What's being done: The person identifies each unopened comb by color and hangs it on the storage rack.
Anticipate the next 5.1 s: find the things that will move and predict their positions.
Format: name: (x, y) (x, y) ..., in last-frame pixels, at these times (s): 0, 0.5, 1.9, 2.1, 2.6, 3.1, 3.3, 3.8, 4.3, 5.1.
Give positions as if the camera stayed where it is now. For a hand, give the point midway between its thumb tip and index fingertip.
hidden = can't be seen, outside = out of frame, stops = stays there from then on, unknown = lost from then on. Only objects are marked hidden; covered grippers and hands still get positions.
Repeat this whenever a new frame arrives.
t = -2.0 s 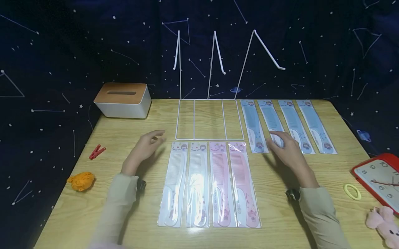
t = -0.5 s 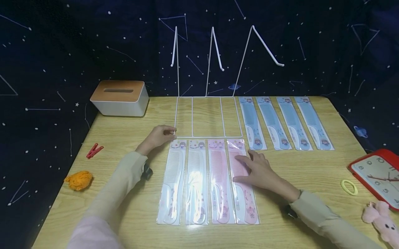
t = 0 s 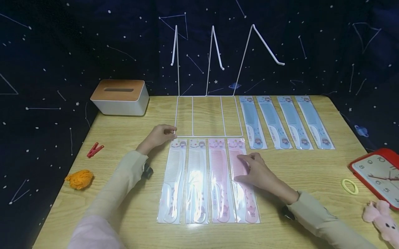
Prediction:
pink comb in plastic sleeve: (243, 180) (242, 180) (248, 175) (247, 166) (230, 143) (211, 119) (202, 113) (196, 105) (188, 90) (180, 78)
right hand: (241, 166) (240, 168) (249, 162) (249, 156) (236, 139) (218, 117) (210, 111) (202, 102) (196, 89) (191, 86)

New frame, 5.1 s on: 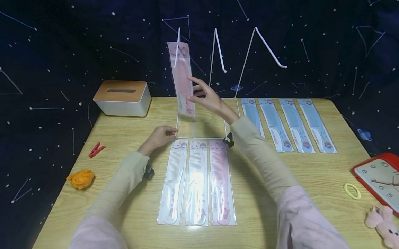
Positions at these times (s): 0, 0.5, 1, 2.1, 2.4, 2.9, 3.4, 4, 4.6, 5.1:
pink comb in plastic sleeve: (182, 80) (177, 45) stops
pink comb in plastic sleeve: (221, 182) (221, 182) (221, 182) (222, 182) (228, 183) (235, 180) (231, 166) (207, 121) (195, 109) (184, 90)
right hand: (193, 88) (201, 97) (218, 128) (217, 171) (222, 174) (230, 171) (232, 152) (212, 114) (198, 100) (191, 90)

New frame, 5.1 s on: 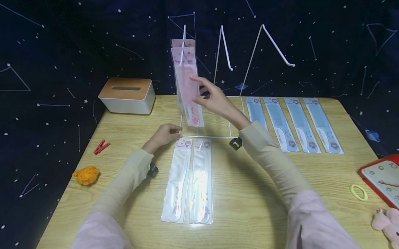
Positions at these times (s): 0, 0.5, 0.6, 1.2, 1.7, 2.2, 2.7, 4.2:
pink comb in plastic sleeve: (189, 89) (184, 80) stops
white comb in plastic sleeve: (201, 181) (201, 181) (201, 181) (201, 181) (201, 181) (203, 181) (219, 182) (232, 123)
right hand: (196, 88) (194, 86) (195, 87) (204, 112) (209, 151) (201, 165) (210, 172) (240, 115)

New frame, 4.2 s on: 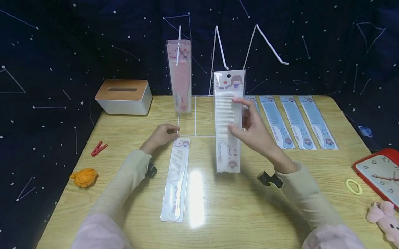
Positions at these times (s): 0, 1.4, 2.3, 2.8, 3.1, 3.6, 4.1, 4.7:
white comb in plastic sleeve: (229, 122) (215, 77) (222, 47) stops
white comb in plastic sleeve: (176, 179) (176, 179) (176, 179) (177, 179) (199, 180) (214, 181) (218, 159) (227, 115)
right hand: (236, 113) (225, 88) (189, 156) (182, 164) (192, 168) (208, 169) (219, 148) (234, 109)

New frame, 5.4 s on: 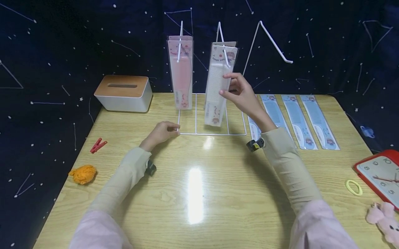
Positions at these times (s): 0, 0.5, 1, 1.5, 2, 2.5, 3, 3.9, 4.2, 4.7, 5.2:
blue comb in plastic sleeve: (319, 122) (319, 122) (319, 122) (319, 122) (319, 122) (319, 121) (327, 122) (320, 101) (305, 107) (287, 111) (272, 97)
right hand: (226, 85) (227, 90) (250, 100) (290, 107) (321, 118) (325, 130) (329, 128) (318, 122) (304, 133) (290, 133) (274, 114)

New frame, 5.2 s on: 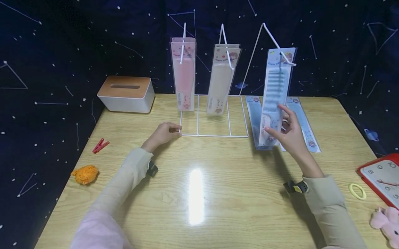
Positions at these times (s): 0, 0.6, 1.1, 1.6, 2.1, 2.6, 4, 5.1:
blue comb in plastic sleeve: (275, 99) (265, 79) (262, 76) (259, 71) stops
blue comb in plastic sleeve: (302, 124) (302, 124) (302, 124) (302, 124) (302, 124) (303, 126) (298, 115) (265, 78)
right hand: (277, 116) (264, 99) (265, 103) (280, 110) (303, 122) (306, 131) (295, 133) (264, 94)

